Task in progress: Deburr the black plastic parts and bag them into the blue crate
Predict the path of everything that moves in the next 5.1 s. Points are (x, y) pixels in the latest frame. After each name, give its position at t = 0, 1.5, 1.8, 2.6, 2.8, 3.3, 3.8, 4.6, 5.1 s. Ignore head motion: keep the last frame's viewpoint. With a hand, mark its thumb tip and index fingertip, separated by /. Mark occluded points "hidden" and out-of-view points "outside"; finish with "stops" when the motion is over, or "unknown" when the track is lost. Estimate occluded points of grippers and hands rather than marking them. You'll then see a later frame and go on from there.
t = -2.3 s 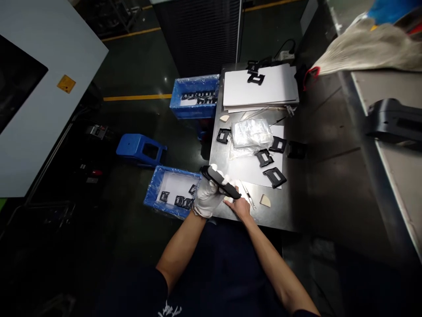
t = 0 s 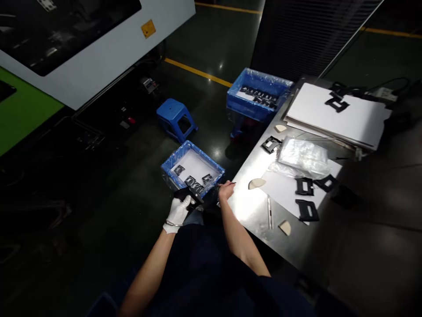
black plastic part: (187, 197) (164, 205) (146, 225) (140, 220) (151, 211) (161, 192) (157, 194) (197, 207) (223, 218)
green air blow gun: hidden (203, 216) (199, 242) (190, 233) (198, 209) (213, 184) (217, 185) (221, 191) (221, 191)
clear plastic bag: hidden hidden hidden hidden hidden hidden hidden (217, 202) (243, 218)
left hand: (192, 194)/(193, 202) (169, 203)/(174, 204) (152, 215)/(154, 220) (149, 213)/(146, 216) (154, 205)/(155, 207) (161, 199)/(165, 189) (156, 202)/(161, 190) (198, 209)/(208, 204) (229, 230)/(234, 220)
right hand: (222, 177)/(223, 180) (205, 224)/(203, 215) (206, 246)/(207, 244) (200, 238)/(201, 234) (198, 218)/(200, 215) (209, 185)/(216, 185) (216, 183)/(223, 185) (219, 200)/(228, 193) (244, 211)/(246, 209)

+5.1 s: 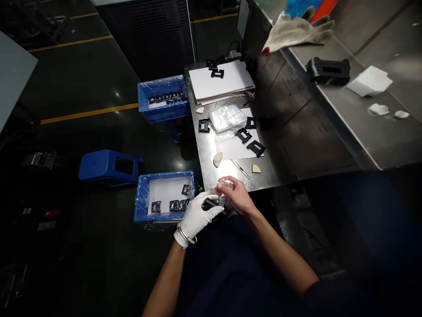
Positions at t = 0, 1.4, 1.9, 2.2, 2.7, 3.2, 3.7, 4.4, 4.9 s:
black plastic part: (212, 203) (223, 203) (212, 198) (210, 199) (207, 197) (204, 195) (210, 213) (212, 199) (201, 215)
clear plastic bag: (222, 189) (232, 200) (223, 199) (219, 198) (215, 203) (219, 197) (214, 202) (216, 200) (203, 207)
left hand: (222, 206)/(219, 197) (230, 205)/(228, 194) (217, 197)/(216, 196) (217, 200)/(217, 200) unknown
right hand: (218, 184)/(220, 181) (224, 196)/(224, 194) (227, 190)/(225, 194) (223, 197)/(219, 199) (220, 204)/(217, 207) (221, 197)/(221, 201) (222, 198)/(217, 201) (217, 201)/(216, 204) (205, 212)/(207, 216)

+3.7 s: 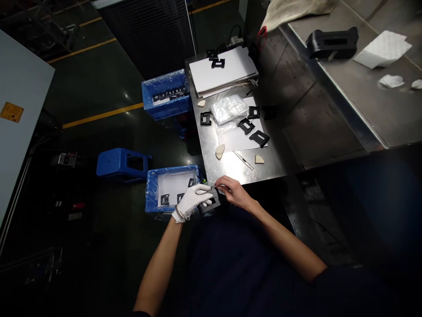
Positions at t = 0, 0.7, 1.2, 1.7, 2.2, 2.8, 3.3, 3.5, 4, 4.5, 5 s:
black plastic part: (209, 202) (212, 189) (202, 204) (182, 200) (159, 204) (159, 196) (159, 198) (153, 199) (153, 204) (150, 194) (151, 195)
clear plastic bag: (212, 191) (215, 190) (203, 197) (181, 201) (157, 203) (156, 197) (159, 196) (155, 198) (155, 201) (152, 194) (153, 194)
left hand: (212, 194)/(210, 190) (212, 188)/(206, 186) (206, 206)/(201, 205) (185, 211)/(188, 211) (159, 214)/(161, 213) (160, 202)/(161, 208) (156, 201)/(162, 196) (151, 200)/(159, 194) (150, 207)/(156, 199) (149, 197)/(152, 193) (151, 199)/(152, 199)
right hand: (219, 187)/(215, 190) (215, 190)/(215, 193) (205, 201)/(206, 204) (183, 209)/(182, 213) (156, 213)/(151, 214) (155, 208)/(150, 208) (158, 192)/(160, 189) (156, 195)/(158, 189) (163, 193)/(165, 196) (150, 200)/(154, 201) (155, 198)/(158, 204)

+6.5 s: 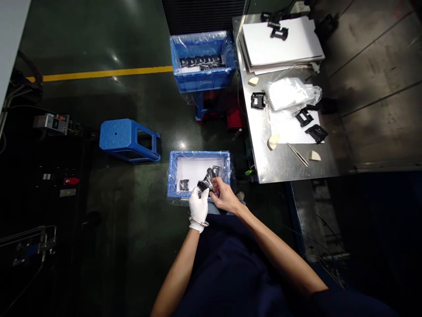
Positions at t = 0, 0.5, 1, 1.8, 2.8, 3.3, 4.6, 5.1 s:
black plastic part: (206, 182) (206, 182) (209, 180) (205, 205) (208, 197) hidden hidden (186, 193)
clear plastic bag: (208, 181) (206, 182) (209, 181) (205, 207) (209, 197) (198, 192) (193, 192) (187, 195)
left hand: (208, 188)/(207, 187) (208, 192)/(207, 193) (208, 192)/(202, 188) (204, 191)/(205, 198) (203, 188)/(202, 190) unknown
right hand: (212, 192)/(210, 186) (210, 185)/(210, 189) (213, 192)/(210, 196) (214, 207)/(209, 211) (220, 198)/(221, 199) (214, 200)/(215, 201) (203, 199)/(201, 202) (197, 194)/(195, 194)

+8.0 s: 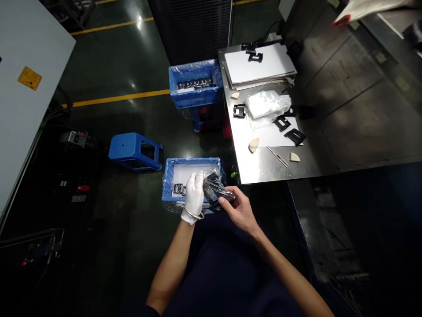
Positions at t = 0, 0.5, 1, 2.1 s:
black plastic part in clear bag: (216, 190) (228, 196) (236, 192) (244, 188)
left hand: (200, 172)/(205, 179) (216, 173)/(206, 185) (205, 174)/(203, 168) (224, 191)/(224, 180)
right hand: (219, 199)/(221, 192) (230, 197)/(231, 189) (241, 182)/(238, 187) (247, 187)/(244, 179)

